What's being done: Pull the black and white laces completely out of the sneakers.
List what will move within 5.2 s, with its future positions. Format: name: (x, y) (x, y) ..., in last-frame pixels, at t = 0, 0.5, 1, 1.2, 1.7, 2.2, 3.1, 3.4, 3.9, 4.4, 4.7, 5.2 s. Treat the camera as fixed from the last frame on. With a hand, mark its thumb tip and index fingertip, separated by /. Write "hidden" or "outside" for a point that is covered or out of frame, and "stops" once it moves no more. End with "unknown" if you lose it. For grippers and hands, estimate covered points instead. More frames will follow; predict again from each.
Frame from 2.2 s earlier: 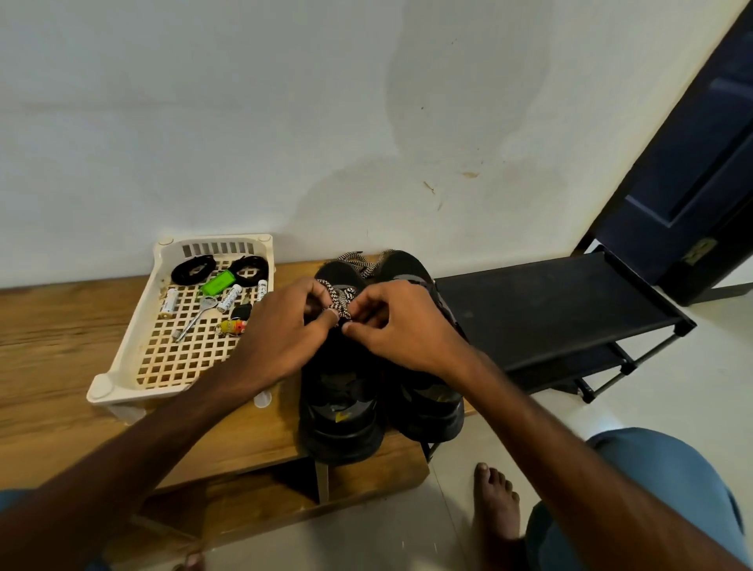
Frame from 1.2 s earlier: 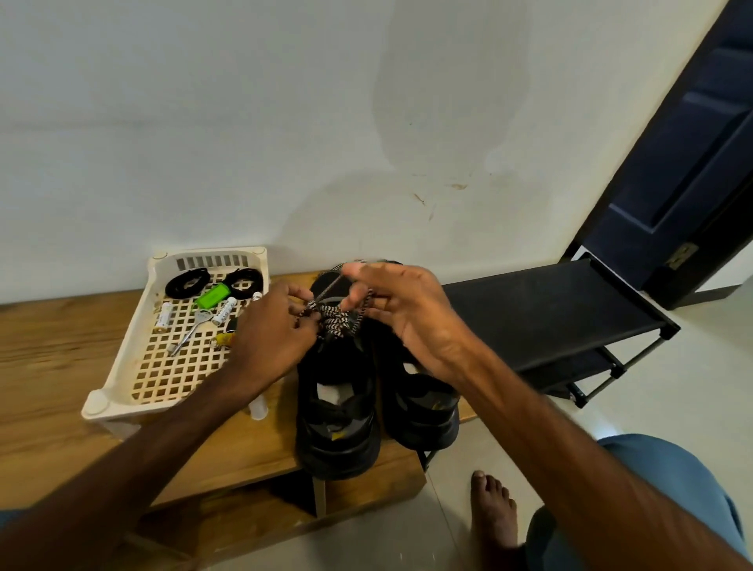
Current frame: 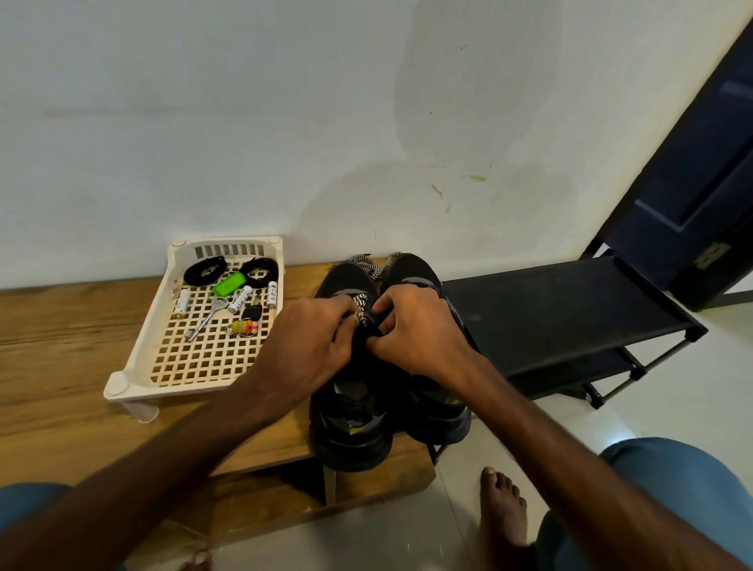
black and white patterned shoelace: (360, 308) (353, 313) (348, 314) (352, 314) (334, 314) (349, 311) (334, 311) (344, 312) (333, 308) (346, 309) (338, 310) (352, 312)
left hand: (355, 316)/(356, 314) (359, 341)/(363, 319) (328, 285)/(314, 257) (357, 350)/(365, 323) (317, 294)/(312, 288) (358, 347)/(356, 340) (344, 327)/(347, 318) (343, 341)/(338, 324) (329, 339)/(331, 326) (329, 334)/(326, 332) (327, 335)/(326, 334) (335, 337)/(331, 311)
right hand: (372, 338)/(377, 324) (365, 336)/(374, 321) (364, 339)/(375, 325) (357, 336)/(374, 322) (359, 342)/(365, 320) (359, 339)/(369, 328) (352, 323)/(348, 310) (359, 320)/(361, 319) (337, 328)/(329, 317) (368, 299)/(374, 282) (349, 324)/(341, 317) (379, 299)/(396, 253)

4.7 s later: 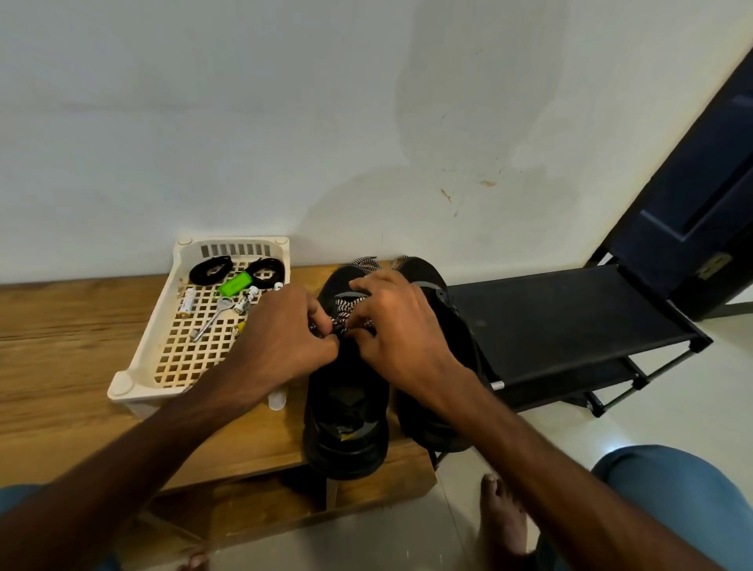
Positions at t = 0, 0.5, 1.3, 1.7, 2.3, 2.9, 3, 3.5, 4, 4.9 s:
black and white patterned shoelace: (346, 313) (361, 315) (362, 313) (349, 317) (365, 317) (364, 316) (366, 316) (357, 311) (354, 319) (364, 317)
left hand: (334, 339)/(333, 338) (342, 340)/(339, 314) (359, 324)/(354, 309) (316, 308)/(328, 303) (352, 333)/(352, 331) (359, 350)/(363, 331) (355, 343)/(356, 333) (329, 300)/(328, 289) (337, 311)/(331, 308) (347, 332)/(341, 329)
right hand: (357, 328)/(349, 321) (388, 303)/(406, 257) (364, 342)/(375, 328) (367, 345)/(385, 314) (367, 341)/(384, 308) (363, 340)/(385, 303) (365, 341)/(385, 304) (371, 344)/(383, 306) (380, 344)/(388, 305) (391, 314)/(385, 314)

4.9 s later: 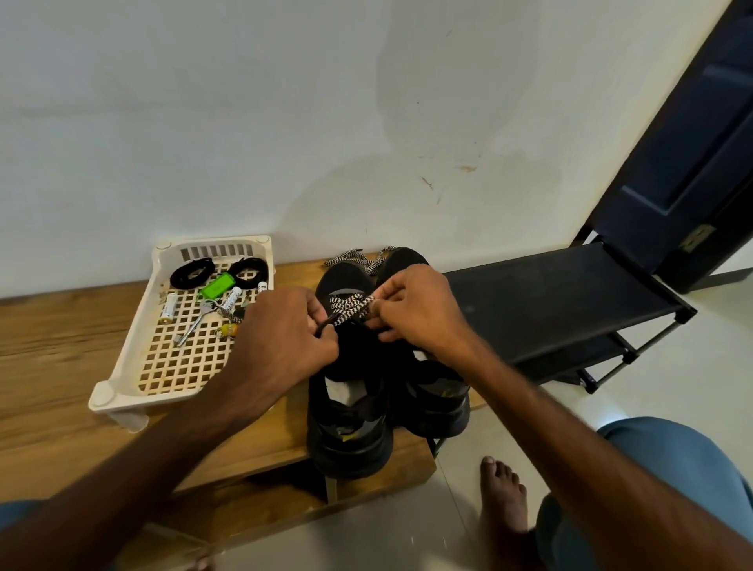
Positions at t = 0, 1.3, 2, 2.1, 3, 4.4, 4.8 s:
black and white patterned shoelace: (349, 310) (359, 303) (355, 305) (358, 305) (356, 303) (363, 303) (347, 304)
left hand: (333, 326)/(327, 323) (335, 325)/(332, 330) (329, 322)/(327, 327) (333, 321)/(328, 324) (343, 300)/(338, 302) (364, 324)/(367, 306) (301, 271)/(298, 267)
right hand: (377, 305)/(370, 306) (410, 254)/(410, 246) (374, 286)/(378, 283) (399, 274)/(401, 271) (377, 323)/(380, 319) (365, 325)/(372, 285) (371, 319)/(376, 282)

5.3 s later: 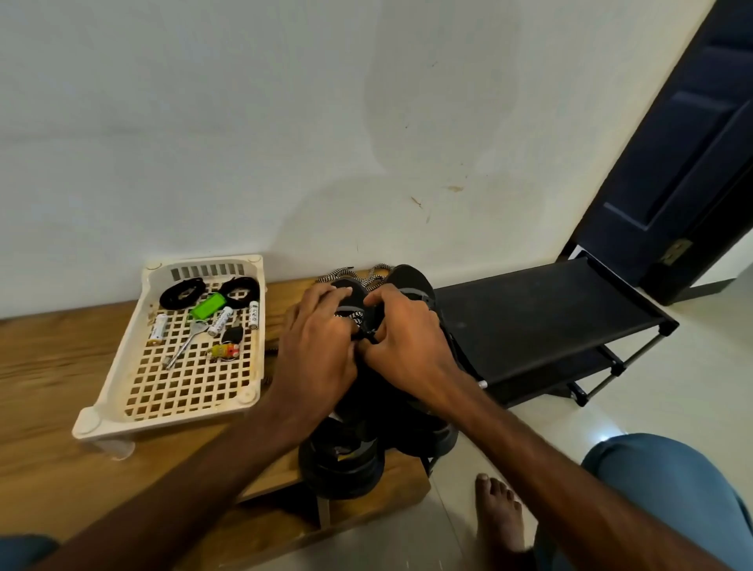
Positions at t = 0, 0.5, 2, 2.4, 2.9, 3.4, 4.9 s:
black and white patterned shoelace: (355, 319) (341, 326) (351, 324) (352, 325) (353, 324) (323, 330) (324, 328)
left hand: (353, 346)/(357, 333) (344, 338)/(344, 336) (347, 349)/(347, 344) (352, 345)/(357, 336) (347, 312)/(347, 314) (312, 299)/(310, 290) (325, 341)/(318, 347)
right hand: (358, 340)/(366, 299) (354, 341)/(366, 308) (356, 339)/(359, 329) (361, 343)/(359, 338) (365, 348)/(363, 331) (353, 349)/(337, 322) (334, 337)/(331, 339)

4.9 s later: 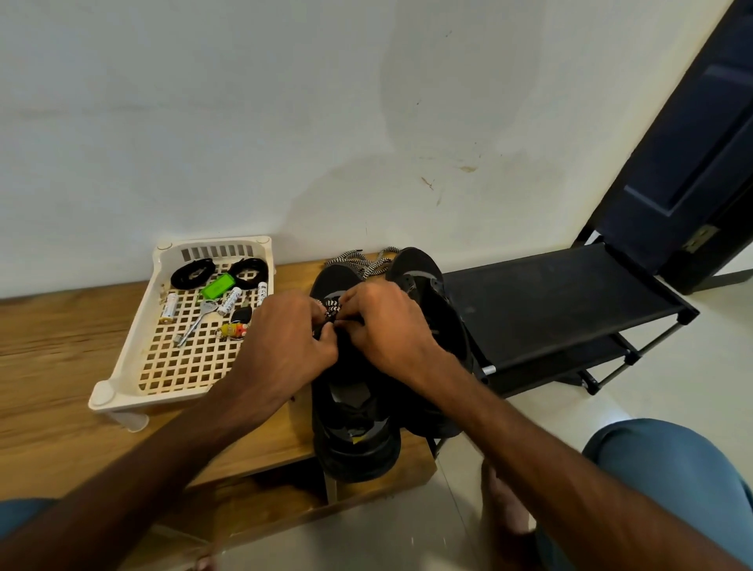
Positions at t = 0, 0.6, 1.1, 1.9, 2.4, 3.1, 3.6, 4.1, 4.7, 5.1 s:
black and white patterned shoelace: (332, 308) (332, 308) (348, 304) (341, 298) (349, 297) (337, 306) (354, 300) (357, 304) (329, 303) (359, 302)
black sneaker with yellow heel mark: (352, 377) (350, 376) (347, 377) (352, 364) (352, 371) (335, 379) (336, 377) (337, 380) (331, 375) (332, 377)
left hand: (332, 321)/(325, 328) (332, 321)/(327, 322) (335, 317)/(326, 328) (327, 311)/(319, 310) (333, 316)/(324, 314) (322, 325)/(330, 288) (341, 296)/(340, 298) (357, 327)/(355, 305) (297, 276)/(289, 256) (356, 318)/(354, 306)
right hand: (342, 318)/(339, 319) (341, 322)/(339, 308) (375, 274)/(384, 247) (391, 278)/(388, 278) (373, 281)/(377, 258) (355, 319)/(364, 297) (363, 321)/(371, 284) (360, 323)/(370, 283) (361, 324)/(374, 280) (361, 324)/(376, 277)

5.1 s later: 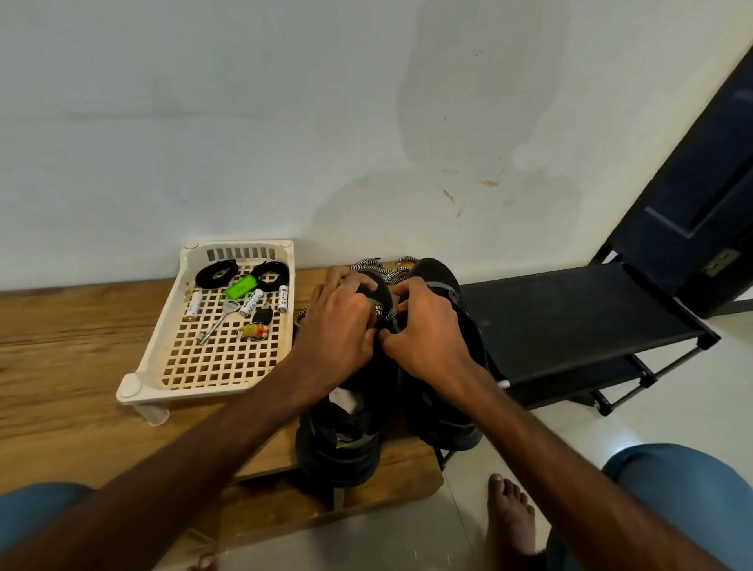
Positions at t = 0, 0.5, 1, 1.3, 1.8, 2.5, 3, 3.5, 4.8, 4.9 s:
black and white patterned shoelace: (378, 310) (378, 311) (351, 306) (352, 309) (351, 303) (350, 307) (374, 300) (343, 306) (360, 306) (345, 304)
left hand: (375, 326)/(373, 314) (377, 335)/(373, 314) (332, 263)/(333, 260) (333, 297)/(324, 282) (349, 323)/(348, 312) (343, 313)/(349, 311) (340, 309)/(342, 314) (335, 311)/(337, 316) (349, 310)/(344, 308) (345, 312)/(343, 308)
right hand: (379, 332)/(396, 286) (379, 331)/(398, 287) (393, 336)/(407, 286) (387, 337)/(398, 293) (369, 305)/(357, 300) (358, 323)/(361, 318) (414, 279)/(413, 274) (360, 299)/(352, 295) (350, 317)/(349, 298) (350, 317)/(348, 305)

